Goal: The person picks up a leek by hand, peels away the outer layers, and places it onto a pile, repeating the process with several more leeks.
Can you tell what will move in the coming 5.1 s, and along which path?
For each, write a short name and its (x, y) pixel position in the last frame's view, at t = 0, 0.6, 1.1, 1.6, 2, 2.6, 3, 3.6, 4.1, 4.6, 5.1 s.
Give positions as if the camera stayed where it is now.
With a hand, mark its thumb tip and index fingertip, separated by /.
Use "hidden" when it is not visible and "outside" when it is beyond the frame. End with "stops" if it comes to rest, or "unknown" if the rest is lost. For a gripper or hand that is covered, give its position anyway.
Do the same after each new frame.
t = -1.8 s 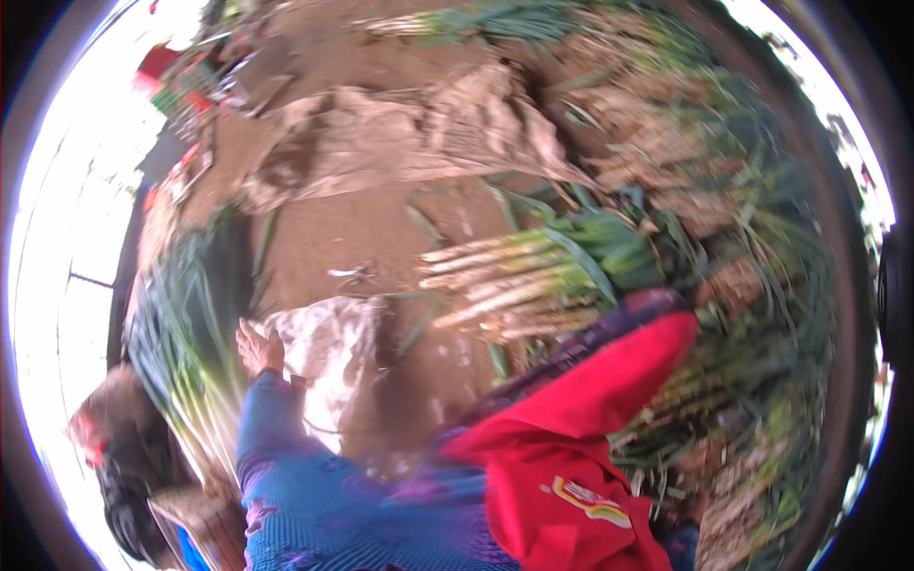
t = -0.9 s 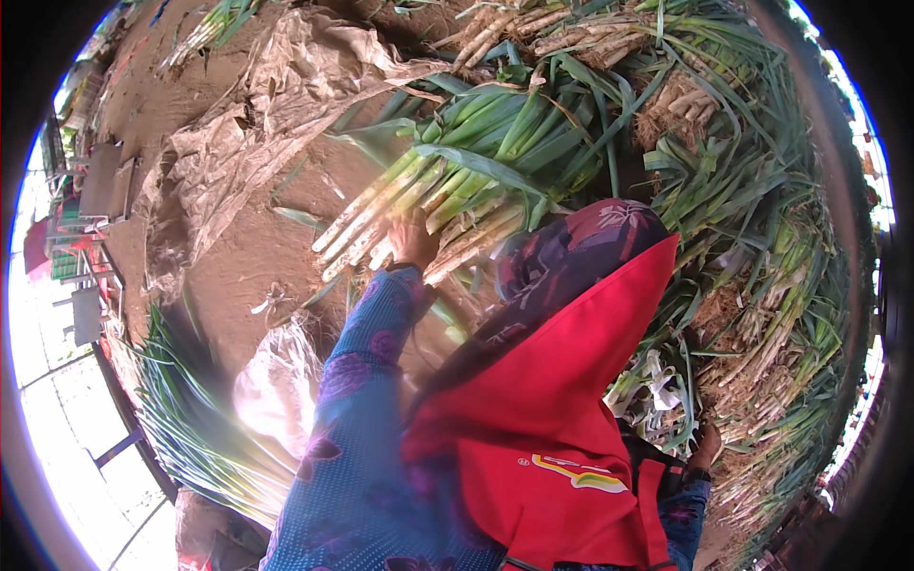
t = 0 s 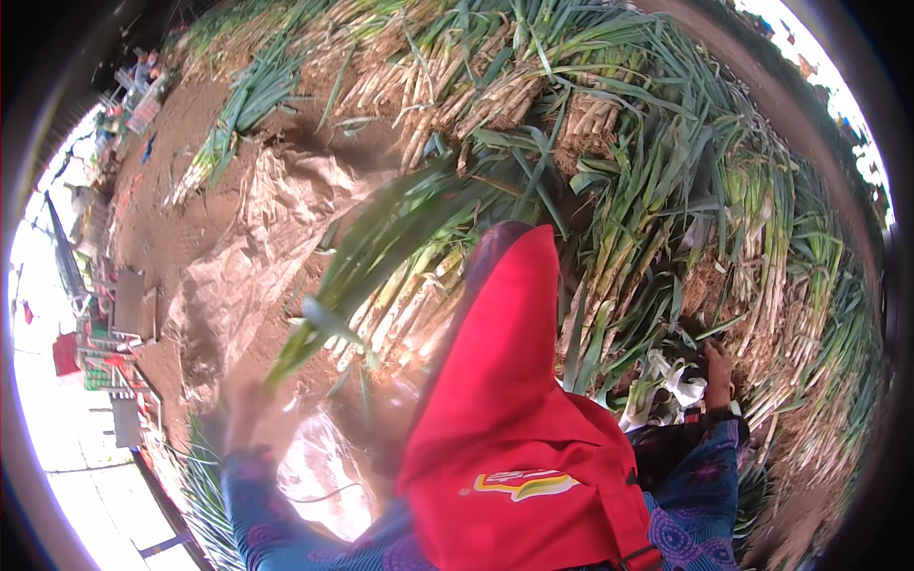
long leek with white stalk and green leaves: (293, 357) (151, 147) (634, 209) (654, 268) (653, 275) (698, 288) (680, 272) (523, 168) (609, 212) (682, 266) (658, 288)
left hand: (268, 395)/(266, 391) (142, 188)/(147, 186) (655, 220)/(636, 219) (640, 259)/(638, 270) (657, 250)/(654, 248) (718, 284)/(717, 278) (711, 247)/(702, 245) (505, 95)/(495, 115) (616, 202)/(616, 189) (675, 221)/(667, 223) (769, 285)/(771, 273)
right hand: (708, 342)/(704, 339) (710, 321)/(701, 316) (693, 329)/(670, 308) (656, 357)/(637, 359) (648, 378)/(637, 374) (694, 330)/(676, 323) (705, 328)/(693, 321) (761, 380)/(757, 378) (716, 350)/(706, 340) (673, 368)/(673, 352) (662, 373)/(655, 368)

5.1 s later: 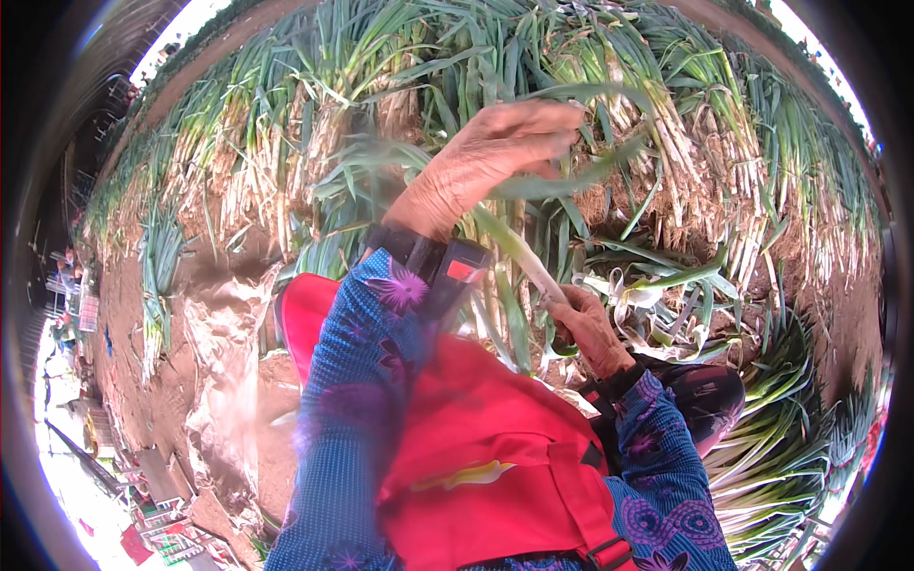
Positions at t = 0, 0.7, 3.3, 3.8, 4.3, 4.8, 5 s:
long leek with white stalk and green leaves: (493, 228) (491, 194) (350, 184) (387, 169) (380, 176) (310, 210) (294, 220)
left hand: (568, 144)/(579, 127) (460, 151)/(472, 150) (301, 136)/(319, 143) (346, 106)/(362, 120) (331, 101)/(366, 107) (229, 166)/(257, 152) (224, 178)/(245, 177)
right hand: (551, 306)/(546, 304) (559, 288)/(539, 283) (612, 229)/(609, 220) (519, 296)/(507, 288) (536, 271)/(526, 275) (642, 247)/(637, 246) (685, 253)/(677, 251)

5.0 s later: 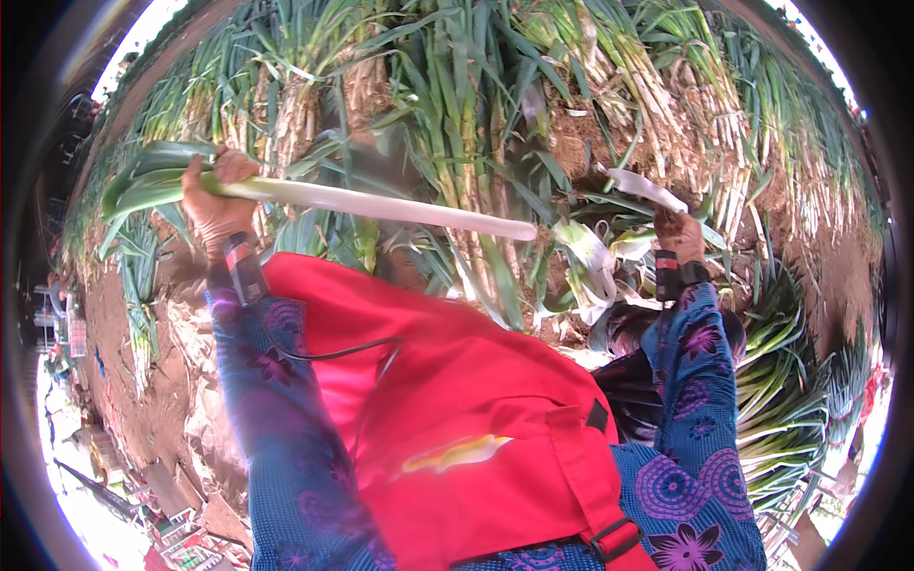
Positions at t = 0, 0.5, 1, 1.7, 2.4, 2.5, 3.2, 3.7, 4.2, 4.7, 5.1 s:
long leek with white stalk and green leaves: (274, 190) (334, 168) (222, 167) (149, 357) (277, 487) (275, 507) hidden hidden hidden hidden hidden
left hand: (200, 155)/(222, 151) (281, 122)/(302, 131) (241, 169)/(259, 156) (132, 357)/(140, 359) (259, 489)/(269, 488) (256, 505)/(266, 504) (359, 549)/(359, 567) (333, 349)/(331, 344) (354, 348)/(350, 345) (208, 253)/(210, 243) (347, 118)/(354, 117)
right hand: (674, 207)/(665, 204) (468, 241)/(468, 219) (375, 216)/(367, 242) (458, 215)/(457, 225) (540, 133)/(546, 139) (522, 121)/(525, 127) (527, 135)/(520, 135) (586, 178)/(577, 182) (547, 263)/(544, 270) (533, 244)/(531, 249) (515, 256)/(516, 254)

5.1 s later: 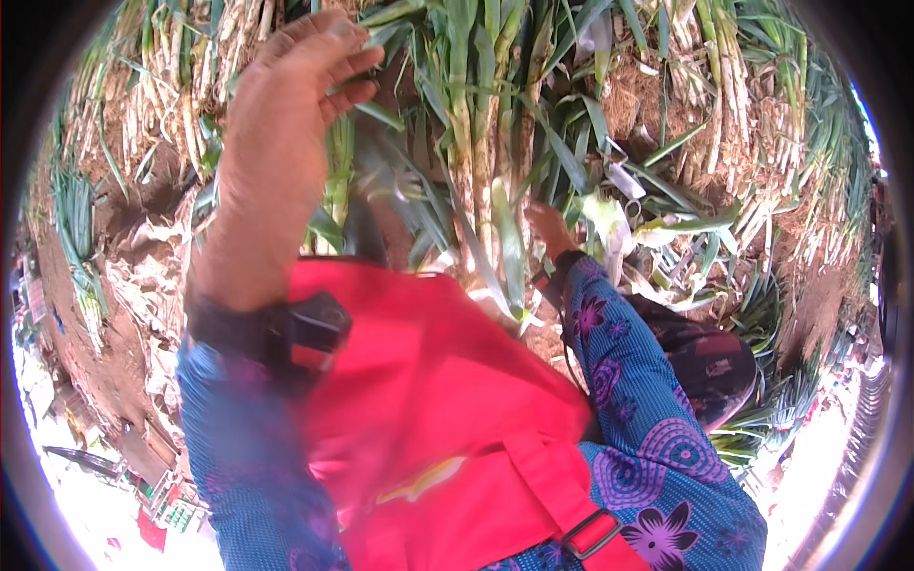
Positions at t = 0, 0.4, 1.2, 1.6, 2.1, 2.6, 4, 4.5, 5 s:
thick leek with broad green leaves: (520, 128) (512, 121) (636, 249) (720, 304) (575, 20) (546, 78) (295, 40) (457, 54) (470, 58)
left hand: (337, 29)/(349, 24) (401, 56)/(399, 42) (614, 203)/(617, 210) (752, 276)/(738, 253) outside (599, 38)/(589, 48) outside outside outside
right hand: (523, 212)/(523, 206) (517, 207)/(513, 208) (659, 429)/(620, 441) (665, 480)/(640, 469) (661, 296)/(643, 250) (577, 120)/(561, 85) (713, 274)/(715, 269) (534, 164)/(536, 117) (502, 161)/(528, 152)

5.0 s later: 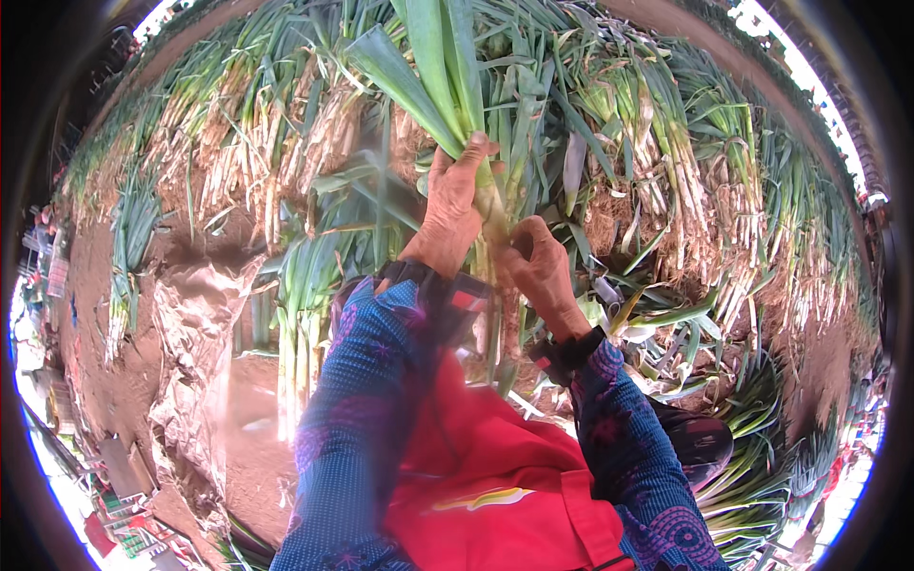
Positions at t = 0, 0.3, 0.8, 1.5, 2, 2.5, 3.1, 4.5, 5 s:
thick leek with broad green leaves: (486, 188) (482, 187) (526, 183) (535, 194) (533, 208) (546, 231) (569, 220) (479, 175) (497, 190)
left hand: (484, 134)/(481, 131) (473, 131)/(469, 127) (488, 131)/(506, 131) (531, 149)/(535, 143) (549, 189)/(543, 165) (562, 202)/(561, 176) (571, 188)/(587, 170) (444, 108)/(466, 97) (491, 134)/(489, 116)
right hand: (501, 247)/(517, 242) (505, 240)/(514, 235) (537, 226)/(532, 214) (550, 204)/(541, 193) (552, 199)/(549, 196) (561, 205)/(558, 198) (581, 221)/(569, 211) (624, 309)/(637, 308) (516, 264)/(507, 246)

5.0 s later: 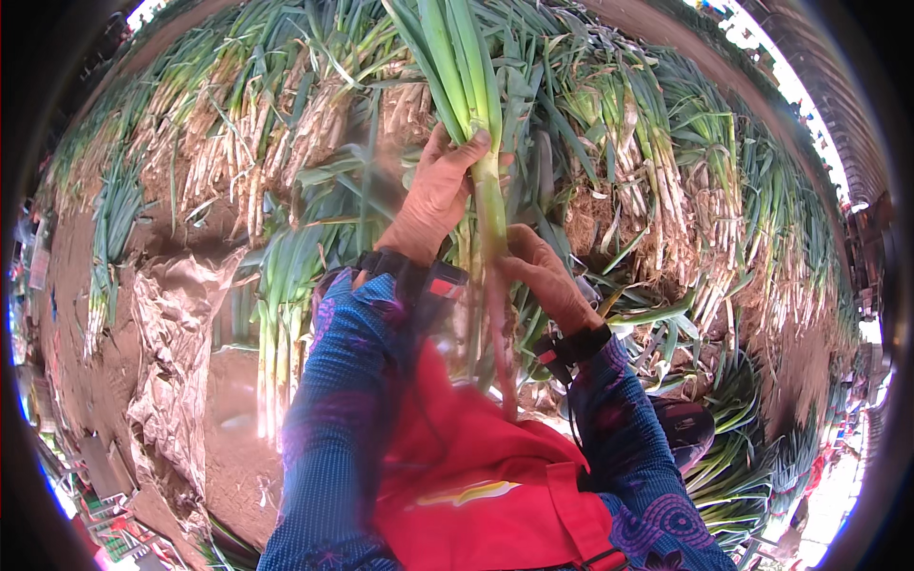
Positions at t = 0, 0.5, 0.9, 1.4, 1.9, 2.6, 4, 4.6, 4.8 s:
thick leek with broad green leaves: (487, 186) (490, 184) (489, 186) (481, 188) (442, 194) (345, 182) (336, 206) (307, 191) (331, 172)
left hand: (485, 132)/(483, 115) (487, 131)/(491, 120) (490, 133)/(493, 120) (488, 137)/(487, 125) (449, 129)/(422, 128) (310, 121)/(276, 139) (300, 187)/(294, 183) (261, 161)/(260, 158) (264, 128)/(302, 130)
right hand: (502, 258)/(493, 241) (506, 264)/(495, 249) (502, 266)/(500, 255) (492, 269)/(494, 258) (478, 297)/(486, 295) (644, 271)/(640, 270) (555, 278)/(539, 267) (638, 297)/(636, 294) (605, 249)/(600, 249)

